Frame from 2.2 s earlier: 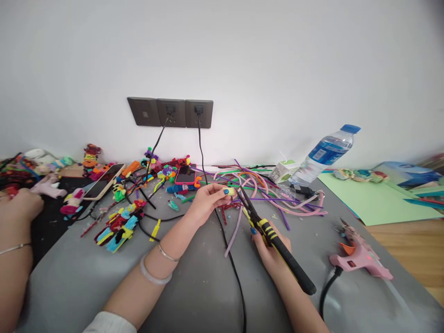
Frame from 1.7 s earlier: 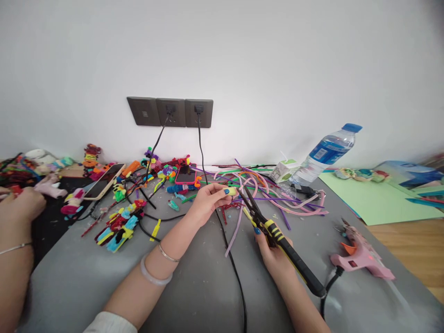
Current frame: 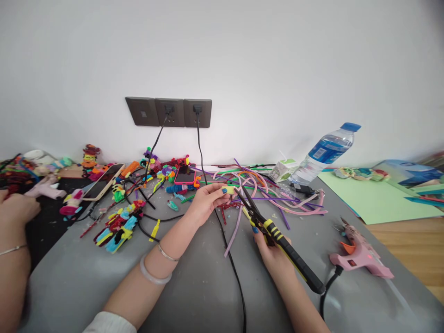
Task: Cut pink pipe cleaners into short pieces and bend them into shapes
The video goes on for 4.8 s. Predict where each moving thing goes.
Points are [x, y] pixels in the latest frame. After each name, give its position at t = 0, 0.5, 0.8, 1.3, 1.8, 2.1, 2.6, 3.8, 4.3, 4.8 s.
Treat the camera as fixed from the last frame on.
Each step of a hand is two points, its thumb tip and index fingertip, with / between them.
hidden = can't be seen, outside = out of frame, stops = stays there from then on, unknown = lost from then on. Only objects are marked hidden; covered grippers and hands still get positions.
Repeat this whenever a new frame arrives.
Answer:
right hand: [254, 228]/[251, 222] [253, 228]/[251, 222] [253, 227]/[251, 221] [253, 227]/[251, 222] [253, 227]/[251, 218] [253, 227]/[252, 219] [254, 227]/[252, 218] [257, 227]/[254, 215] [258, 227]/[255, 215] [262, 227]/[259, 215]

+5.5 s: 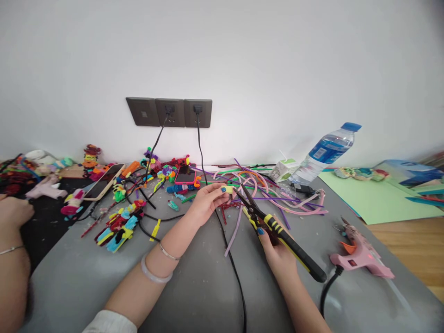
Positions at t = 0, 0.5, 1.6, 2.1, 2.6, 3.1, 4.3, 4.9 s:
black and yellow pliers: [271, 227] [275, 226] [271, 226] [270, 226] [266, 223] [268, 224] [279, 218] [273, 217]
left hand: [226, 188]/[224, 186] [227, 188]/[224, 187] [227, 189]/[225, 186] [226, 188]/[223, 186] [224, 188]/[223, 186] [228, 189]/[225, 188] [225, 187]/[225, 186] [234, 193]/[233, 189]
right hand: [258, 227]/[255, 224] [266, 230]/[260, 224] [260, 230]/[259, 221] [258, 228]/[256, 224] [255, 227]/[252, 223] [258, 227]/[254, 224] [274, 218]/[266, 225] [265, 223]/[260, 219]

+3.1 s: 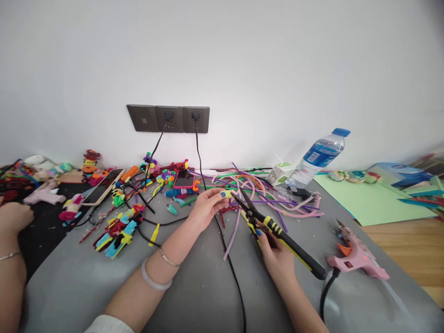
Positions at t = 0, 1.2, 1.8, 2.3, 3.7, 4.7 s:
black and yellow pliers: [266, 227] [277, 221] [270, 220] [270, 219] [280, 222] [268, 220]
left hand: [226, 193]/[223, 192] [223, 191]/[223, 190] [232, 197]/[231, 193] [234, 198]/[233, 193] [235, 200]/[232, 193] [227, 204]/[229, 199]
right hand: [256, 230]/[252, 227] [272, 221]/[264, 228] [263, 226]/[258, 222] [264, 226]/[257, 224] [274, 227]/[267, 226] [259, 228]/[256, 227]

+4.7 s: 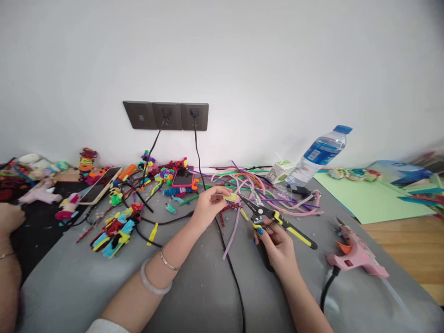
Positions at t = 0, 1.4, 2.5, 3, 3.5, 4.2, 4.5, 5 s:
black and yellow pliers: [268, 219] [288, 239] [275, 229] [284, 237] stops
yellow and pink pipe cleaner figure: [232, 198] [230, 199] [234, 200] [241, 208] [241, 211] [241, 209] [238, 207] [231, 200]
left hand: [226, 203]/[228, 198] [229, 205]/[236, 196] [231, 203]/[240, 198] [239, 210]/[248, 209] [243, 213]/[250, 211] [243, 214]/[249, 208] [238, 211]/[246, 206] [232, 205]/[237, 201]
right hand: [258, 227]/[255, 226] [279, 233]/[279, 247] [270, 241]/[274, 238] [256, 218]/[253, 204] [249, 215]/[247, 208] [249, 213]/[249, 209] [251, 217]/[248, 210] unknown

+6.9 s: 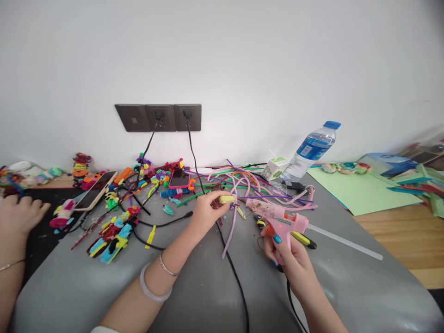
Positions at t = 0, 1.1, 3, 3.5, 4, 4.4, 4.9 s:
black and yellow pliers: [277, 230] [277, 230] [277, 230] [273, 229] [286, 231] [324, 212] [290, 216]
pink hot glue gun: [279, 222] [274, 222] [348, 247] stops
right hand: [274, 234]/[261, 236] [267, 236]/[264, 246] [343, 257]/[353, 273] [269, 240]/[282, 247] [285, 240]/[283, 242] [291, 235]/[297, 227] [277, 218]/[268, 220]

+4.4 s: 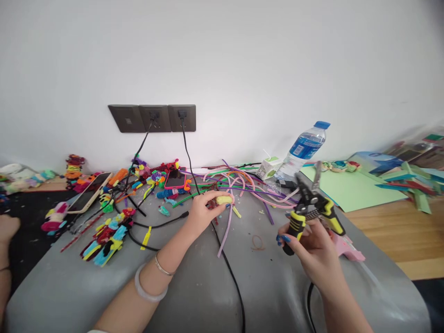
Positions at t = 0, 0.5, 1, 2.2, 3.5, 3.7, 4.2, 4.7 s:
black and yellow pliers: [310, 208] [280, 214] [267, 215] [263, 216] stops
right hand: [283, 232]/[289, 224] [270, 216]/[262, 219] [257, 219]/[250, 223] [254, 221]/[260, 241] [253, 223]/[259, 242] [253, 224]/[259, 241] [251, 225]/[260, 242] [249, 226]/[258, 241]

